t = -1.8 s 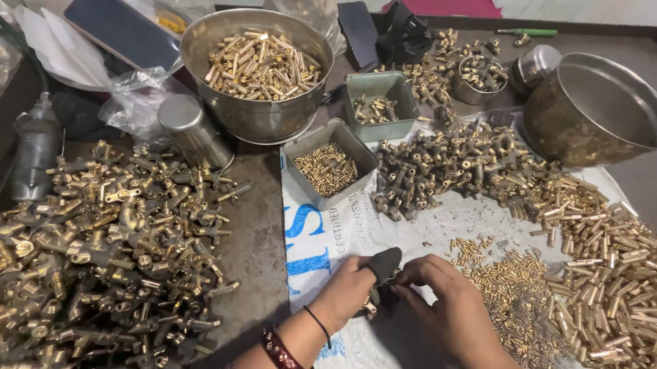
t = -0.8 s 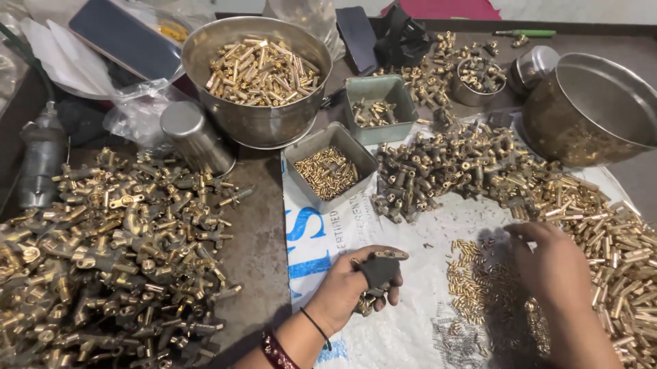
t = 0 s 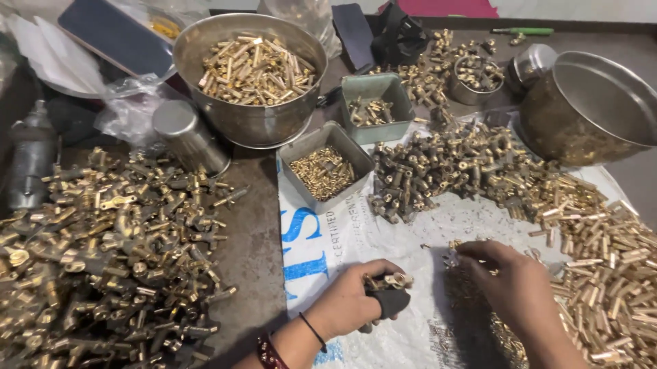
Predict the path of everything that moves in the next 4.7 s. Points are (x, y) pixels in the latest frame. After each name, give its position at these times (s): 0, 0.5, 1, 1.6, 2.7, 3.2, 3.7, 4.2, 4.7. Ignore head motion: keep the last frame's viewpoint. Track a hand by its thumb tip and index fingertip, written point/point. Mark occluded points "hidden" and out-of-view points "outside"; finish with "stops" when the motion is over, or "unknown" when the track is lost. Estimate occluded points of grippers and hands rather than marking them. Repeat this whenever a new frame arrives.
bunch of brass valve bodies: (384, 290) (384, 289) (384, 288) (373, 289) (380, 289) (373, 308) (370, 294) (368, 285) (367, 287)
left hand: (405, 296)/(409, 284) (406, 299)/(409, 284) (398, 297)/(411, 284) (387, 287)/(407, 278) (395, 298)/(409, 286) (390, 277)/(402, 288) (382, 260)/(398, 269) (368, 247)/(384, 260) (374, 251)/(386, 260)
right hand: (462, 260)/(464, 249) (422, 284)/(418, 273) (499, 231)/(504, 221) (517, 239)/(517, 230) (413, 283)/(418, 271) (408, 291)/(407, 273) (441, 252)/(436, 237) (406, 277)/(407, 263) (395, 281)/(397, 265)

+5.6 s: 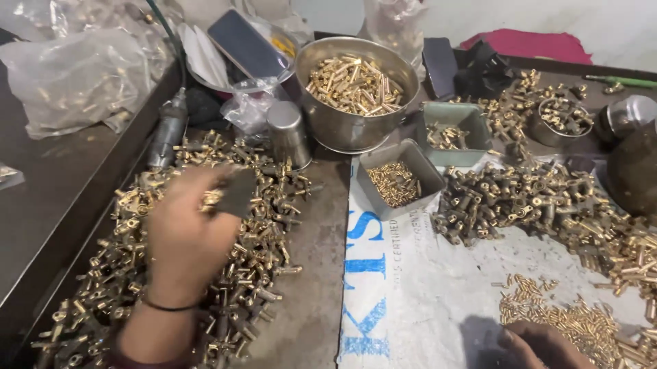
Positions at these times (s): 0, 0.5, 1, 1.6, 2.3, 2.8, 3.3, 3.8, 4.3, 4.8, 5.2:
bunch of brass valve bodies: hidden hidden hidden (445, 311) (432, 315) (423, 284) (432, 287) (438, 308) (439, 310) (441, 314) (435, 308)
left hand: (242, 196)/(235, 170) (428, 296)/(438, 255) (447, 322)/(468, 314) (458, 326)/(458, 306) (467, 335)/(469, 316) (452, 298)/(449, 255) (451, 300)/(458, 291) (457, 328)/(456, 312) (463, 333)/(451, 314) (463, 336)/(462, 327) (436, 329)/(456, 315)
right hand: (494, 333)/(493, 330) (483, 268)/(484, 259) (494, 247)/(496, 230) (539, 214)/(556, 211) (524, 234)/(546, 230) (488, 272)/(485, 264) (499, 285)/(504, 272) (470, 314)/(467, 302) (526, 294)/(530, 279) (538, 291)/(542, 277) (474, 327)/(470, 316)

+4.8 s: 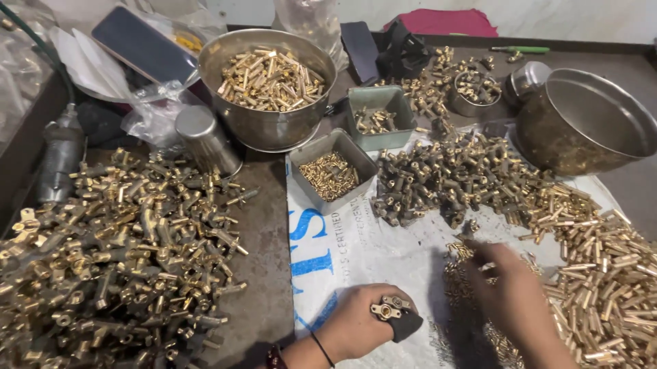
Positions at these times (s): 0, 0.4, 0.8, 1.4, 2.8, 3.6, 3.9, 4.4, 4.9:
bunch of brass valve bodies: (389, 307) (384, 301) (391, 304) (390, 307) (396, 313) (385, 304) (379, 323) (387, 305) (377, 297)
left hand: (412, 324)/(410, 315) (387, 322)/(404, 304) (410, 320)/(403, 309) (405, 318)/(402, 305) (406, 332)/(404, 325) (401, 329)/(400, 322) (381, 300)/(387, 296) (392, 280)/(401, 312) (374, 267)/(388, 292)
right hand: (472, 263)/(474, 249) (422, 310)/(418, 300) (429, 298)/(430, 290) (401, 317)/(404, 306) (409, 310)/(408, 299) (407, 303)/(401, 300) (399, 322)/(395, 308) (532, 257)/(536, 253) (407, 298)/(406, 285)

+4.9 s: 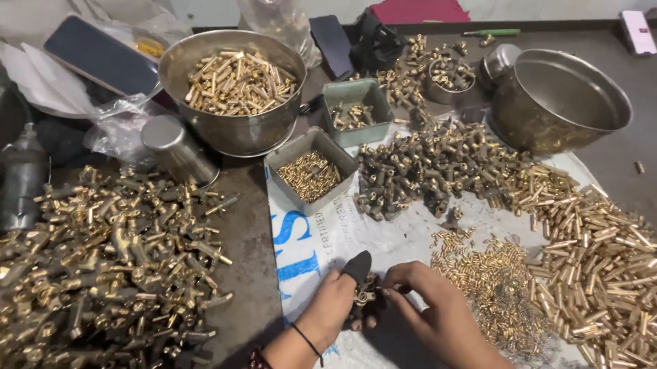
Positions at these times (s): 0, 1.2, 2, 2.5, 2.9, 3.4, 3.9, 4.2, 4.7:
bunch of brass valve bodies: (364, 294) (377, 305) (362, 294) (360, 289) (360, 282) (351, 277) (349, 281) (353, 279) (358, 301)
left hand: (360, 264)/(375, 288) (376, 268)/(391, 308) (350, 254)/(376, 281) (350, 253)/(368, 284) (366, 272)/(371, 280) (356, 260)/(357, 269) (352, 260)/(360, 266) (356, 263)/(362, 267) (367, 273)/(379, 286)
right hand: (394, 292)/(393, 280) (535, 229)/(541, 223) (385, 288)/(377, 280) (378, 293)/(374, 284) (445, 242)/(444, 228) (420, 241)/(422, 231) (370, 299)/(370, 284) (370, 300)/(372, 287) (448, 216)/(452, 197)

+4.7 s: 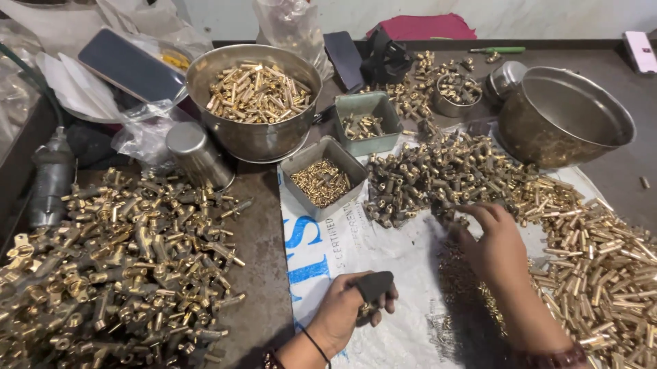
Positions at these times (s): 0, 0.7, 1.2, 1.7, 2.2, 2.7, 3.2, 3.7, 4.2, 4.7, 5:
bunch of brass valve bodies: (369, 306) (374, 316) (375, 332) (384, 336) (394, 315) (391, 315) (386, 322) (381, 323) (390, 321) (391, 319) (393, 325)
left hand: (377, 279)/(389, 293) (388, 288)/(398, 305) (404, 314)/(405, 323) (407, 329)/(413, 331) (417, 329)/(413, 311) (400, 327)/(411, 304) (400, 317)/(410, 307) (402, 307)/(411, 310) (403, 317)/(415, 316) (408, 333)/(411, 328) (406, 333)/(412, 326)
right hand: (457, 226)/(462, 208) (425, 306)/(414, 279) (439, 290)/(440, 280) (451, 313)/(443, 286) (462, 269)/(463, 257) (418, 312)/(420, 303) (443, 269)/(439, 255) (542, 281)/(541, 268) (440, 290)/(431, 278) (418, 309)/(412, 294) (418, 312)/(411, 301)

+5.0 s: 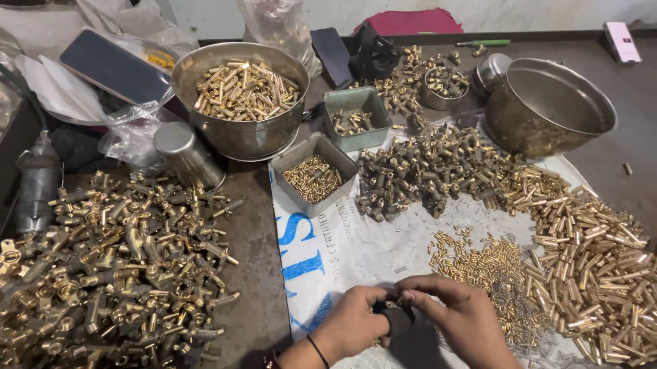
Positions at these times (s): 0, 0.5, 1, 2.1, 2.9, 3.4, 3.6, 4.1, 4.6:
bunch of brass valve bodies: (388, 313) (384, 317) (374, 304) (362, 323) (385, 295) (369, 278) (250, 230) (310, 253) (389, 322)
left hand: (401, 319)/(406, 312) (395, 293)/(403, 316) (373, 260)/(389, 301) (382, 293)/(389, 305) (391, 305)/(395, 281) (381, 286)/(381, 266) (272, 237)/(270, 214) (311, 284)/(323, 243) (399, 339)/(396, 323)
right hand: (412, 298)/(405, 288) (428, 268)/(427, 256) (436, 257)/(438, 245) (438, 211)/(451, 205) (411, 285)/(408, 271) (480, 251)/(479, 236) (533, 261)/(537, 251) (511, 246)/(507, 236) (417, 309)/(409, 300)

